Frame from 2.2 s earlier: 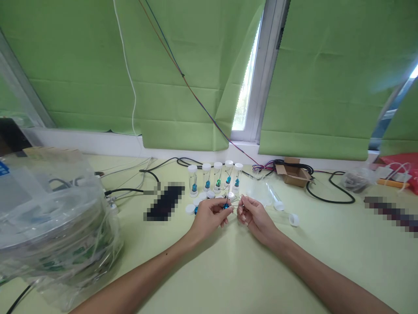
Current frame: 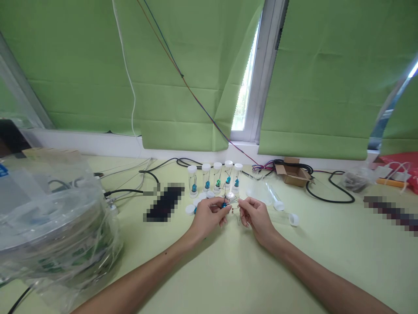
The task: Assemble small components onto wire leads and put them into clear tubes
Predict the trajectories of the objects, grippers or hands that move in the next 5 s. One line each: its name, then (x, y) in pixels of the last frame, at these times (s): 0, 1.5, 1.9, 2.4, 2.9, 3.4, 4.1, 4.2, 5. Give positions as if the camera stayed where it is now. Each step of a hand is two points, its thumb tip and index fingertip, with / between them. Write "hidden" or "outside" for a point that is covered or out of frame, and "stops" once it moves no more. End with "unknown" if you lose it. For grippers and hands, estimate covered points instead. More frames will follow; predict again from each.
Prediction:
right hand: (238, 199)/(243, 210) (241, 198)/(242, 206) (243, 195)/(240, 205) (243, 195)/(241, 205) (243, 195)/(247, 210) (242, 195)/(249, 213) (240, 197)/(239, 203) (240, 197)/(241, 206) (239, 198)/(242, 210)

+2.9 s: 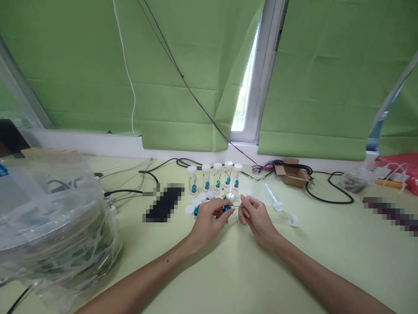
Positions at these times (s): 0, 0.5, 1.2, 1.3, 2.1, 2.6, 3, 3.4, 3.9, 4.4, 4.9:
left hand: (234, 209)/(234, 209) (235, 210)/(234, 212) (233, 205)/(231, 207) (234, 205)/(232, 208) (234, 208)/(233, 207) (234, 205)/(232, 208) (230, 201)/(230, 204) (232, 203)/(230, 204) (234, 206)/(233, 209) (234, 206)/(233, 210) (232, 203)/(230, 205)
right hand: (243, 195)/(247, 210) (242, 195)/(249, 213) (240, 197)/(239, 204) (240, 197)/(241, 207) (239, 199)/(242, 211) (239, 199)/(240, 209) (237, 200)/(235, 199) (238, 200)/(239, 206) (239, 198)/(245, 210) (240, 197)/(245, 211) (238, 199)/(237, 197)

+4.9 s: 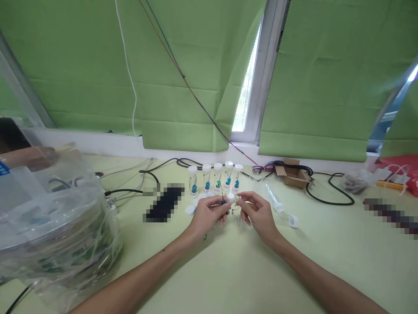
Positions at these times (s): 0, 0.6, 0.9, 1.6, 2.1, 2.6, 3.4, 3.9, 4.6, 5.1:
blue bell-shaped component with wire lead: (224, 202) (225, 203) (225, 204) (225, 205) (226, 207) (225, 204) (226, 205) (227, 207) stops
left hand: (232, 203)/(231, 205) (233, 204)/(232, 208) (234, 204)/(233, 207) (233, 205)/(230, 207) (234, 208)/(233, 210) (232, 204)/(231, 207) (233, 207)/(231, 204) (234, 209)/(234, 207) (234, 211)/(238, 212) (233, 212)/(238, 212)
right hand: (238, 200)/(238, 197) (239, 200)/(240, 202) (239, 201)/(240, 204) (237, 199)/(244, 212) (238, 200)/(247, 214) (240, 197)/(240, 205) (242, 197)/(243, 209) (243, 196)/(246, 211) stops

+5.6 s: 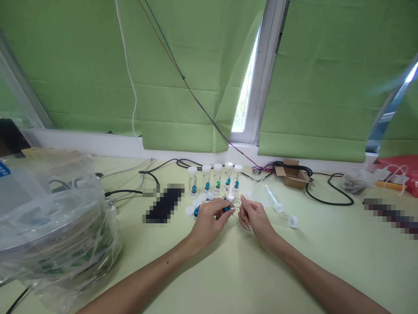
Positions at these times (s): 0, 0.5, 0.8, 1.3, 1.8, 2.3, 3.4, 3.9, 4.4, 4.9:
blue bell-shaped component with wire lead: (227, 209) (229, 210) (230, 211) (231, 211) (225, 206) (221, 201) stops
thin bent metal rod: (238, 208) (239, 208) (238, 209) (238, 209) (240, 205) (229, 218) (227, 221) stops
left hand: (234, 210)/(235, 211) (234, 212)/(237, 212) (233, 212)/(238, 214) (232, 213)/(238, 212) (232, 207)/(232, 206) (229, 201)/(223, 201) (224, 193)/(225, 199) (223, 191)/(222, 190) (221, 190)/(224, 196) (223, 192)/(224, 198)
right hand: (242, 195)/(246, 217) (241, 196)/(248, 218) (240, 197)/(250, 217) (238, 199)/(250, 217) (243, 193)/(251, 215) (231, 209)/(243, 225) (233, 216)/(233, 224) (235, 213)/(233, 216) (231, 216)/(223, 214) (230, 217)/(222, 216)

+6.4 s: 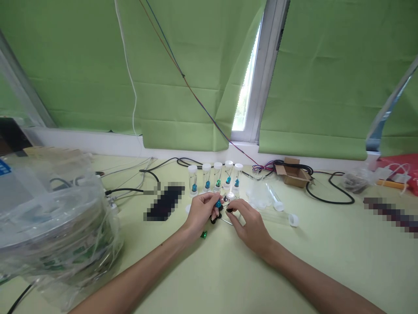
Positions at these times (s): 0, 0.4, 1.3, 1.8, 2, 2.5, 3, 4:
blue bell-shaped component with wire lead: (218, 204) (222, 205) (225, 209) (225, 207) (225, 207) (226, 207) (226, 203) (228, 201)
small black cap: (230, 209) (228, 211) (228, 213) (229, 212) (229, 212) (229, 211) (232, 207) (232, 201)
left hand: (223, 192)/(223, 201) (226, 196)/(226, 203) (228, 201)/(228, 206) stops
right hand: (232, 213)/(227, 212) (230, 217)/(227, 207) (230, 220)/(225, 206) (230, 216)/(229, 206) (230, 215)/(229, 205) (230, 215)/(229, 206) (232, 210)/(234, 203) (235, 202)/(234, 203)

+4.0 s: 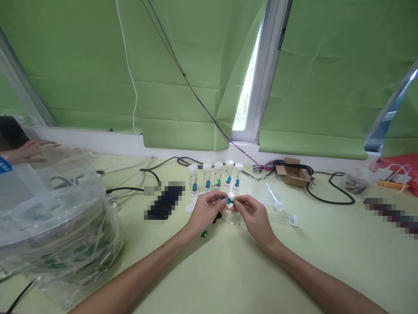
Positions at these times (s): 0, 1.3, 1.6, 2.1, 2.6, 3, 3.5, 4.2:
right hand: (236, 202)/(235, 203) (233, 204)/(233, 202) (234, 204)/(232, 205) (235, 201)/(234, 212) (232, 205)/(232, 206) (234, 201)/(235, 216) (231, 206)/(232, 207) (234, 203)/(232, 209)

